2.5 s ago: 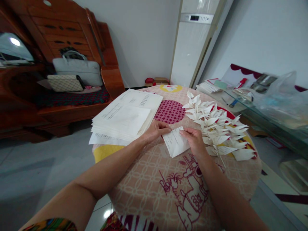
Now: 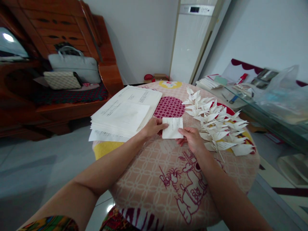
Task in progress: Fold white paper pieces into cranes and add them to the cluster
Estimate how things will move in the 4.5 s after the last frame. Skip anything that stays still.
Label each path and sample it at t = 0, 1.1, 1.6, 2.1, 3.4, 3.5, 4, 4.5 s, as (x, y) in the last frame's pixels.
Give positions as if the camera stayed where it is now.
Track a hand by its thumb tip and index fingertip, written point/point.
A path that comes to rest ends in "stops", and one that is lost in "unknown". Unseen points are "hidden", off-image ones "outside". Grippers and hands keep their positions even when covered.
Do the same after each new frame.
folded white paper: (172, 128) (172, 136) (171, 138) (168, 135) (175, 138) (175, 138) (175, 138) (172, 138)
left hand: (172, 126)/(166, 130) (170, 133)/(171, 125) (165, 134)/(170, 136) (162, 133)/(167, 136) (168, 146)/(175, 144) (169, 145)/(175, 144) (170, 139)/(173, 141) (170, 130)/(166, 134)
right hand: (177, 129)/(177, 134) (178, 135)/(178, 129) (176, 140)/(171, 141) (169, 143)/(169, 142) (187, 139)/(178, 142) (187, 139)/(178, 141) (187, 137)/(179, 134) (181, 135)/(181, 140)

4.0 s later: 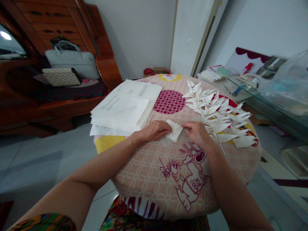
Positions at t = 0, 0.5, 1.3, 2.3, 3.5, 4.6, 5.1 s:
left hand: (170, 132)/(172, 134) (169, 123)/(166, 128) (168, 118)/(169, 126) (172, 137)/(172, 139) (172, 131)/(168, 132) (170, 130)/(167, 132) (169, 130)/(166, 133)
right hand: (187, 131)/(179, 127) (181, 129)/(181, 133) (178, 137)/(174, 137) (179, 136)/(178, 141) (178, 133)/(179, 139) (178, 133)/(179, 139) (178, 133)/(179, 136)

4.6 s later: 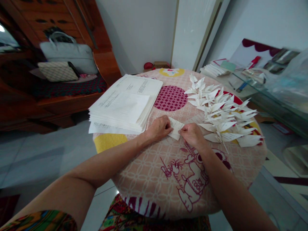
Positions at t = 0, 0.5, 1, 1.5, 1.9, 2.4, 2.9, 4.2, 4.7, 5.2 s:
left hand: (171, 128)/(168, 130) (171, 128)/(168, 131) (167, 130)/(165, 131) (157, 131)/(161, 131) (159, 130)/(162, 131) (158, 130)/(161, 132) (163, 130)/(162, 131) (168, 134)/(173, 135) stops
right hand: (180, 131)/(180, 137) (180, 131)/(180, 134) (179, 131)/(177, 132) (176, 131)/(176, 132) (176, 131)/(176, 132) (176, 132)/(176, 132) (176, 131)/(176, 132) (176, 131)/(177, 130) (182, 133)/(179, 131) (175, 130)/(174, 130)

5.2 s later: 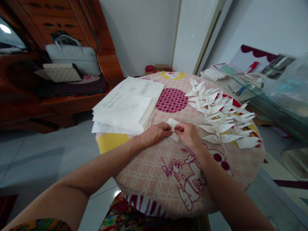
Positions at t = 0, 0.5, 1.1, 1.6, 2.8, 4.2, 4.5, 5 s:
folded white paper: (173, 128) (173, 129) (173, 129) (176, 133) (176, 135) (173, 132) stops
left hand: (166, 135)/(173, 135) (160, 133)/(164, 138) (160, 129)/(164, 133) (173, 133)/(183, 118) (170, 128)/(170, 124) (169, 141)/(171, 141) (169, 139)/(170, 141) (169, 133)/(167, 137)
right hand: (176, 131)/(174, 131) (181, 134)/(178, 133) (182, 128)/(183, 127) (178, 125)/(182, 129) (178, 129)/(177, 120) (172, 146)/(171, 141) (172, 142)/(172, 143) (176, 138)/(175, 138)

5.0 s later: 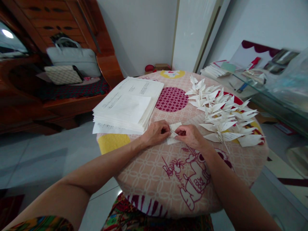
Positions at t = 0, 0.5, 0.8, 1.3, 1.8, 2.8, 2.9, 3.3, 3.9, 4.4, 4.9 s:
left hand: (169, 132)/(168, 136) (170, 132)/(168, 135) (169, 132)/(167, 135) (168, 132)/(167, 134) (168, 131)/(167, 134) (169, 131)/(167, 133) (169, 131)/(167, 133) (169, 133)/(169, 132) (172, 134)/(175, 137) (170, 135)/(176, 137) (169, 137)/(178, 138)
right hand: (176, 138)/(175, 137) (178, 137)/(173, 134) (178, 137)/(173, 134) (177, 136)/(173, 132) (177, 136)/(173, 132) (179, 135)/(171, 133) (179, 135)/(171, 133) (179, 135)/(171, 133) (180, 136)/(175, 133) (185, 136)/(185, 139) (185, 138)/(186, 141)

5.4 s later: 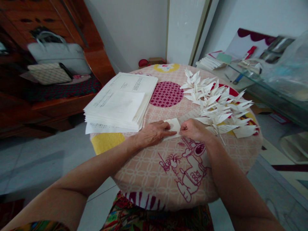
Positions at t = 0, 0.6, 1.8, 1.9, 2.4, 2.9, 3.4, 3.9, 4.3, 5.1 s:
folded white paper: (174, 128) (174, 127) (174, 129) (175, 129) (174, 129) (173, 129) (172, 128) (172, 128) (171, 123) (171, 122)
left hand: (163, 134)/(176, 134) (165, 135)/(176, 135) (165, 133)/(173, 133) (165, 133)/(173, 133) (167, 133)/(173, 132) (165, 130)/(171, 122) (164, 131)/(165, 131) (164, 130)/(164, 131) (163, 124)/(161, 123) (163, 119)/(157, 118)
right hand: (182, 133)/(182, 136) (181, 133)/(181, 135) (181, 129)/(184, 132) (181, 129)/(184, 132) (181, 128)/(184, 131) (181, 127)/(184, 130) (181, 127)/(184, 130) (181, 127)/(184, 130) (180, 119)/(183, 126) (179, 121)/(178, 121)

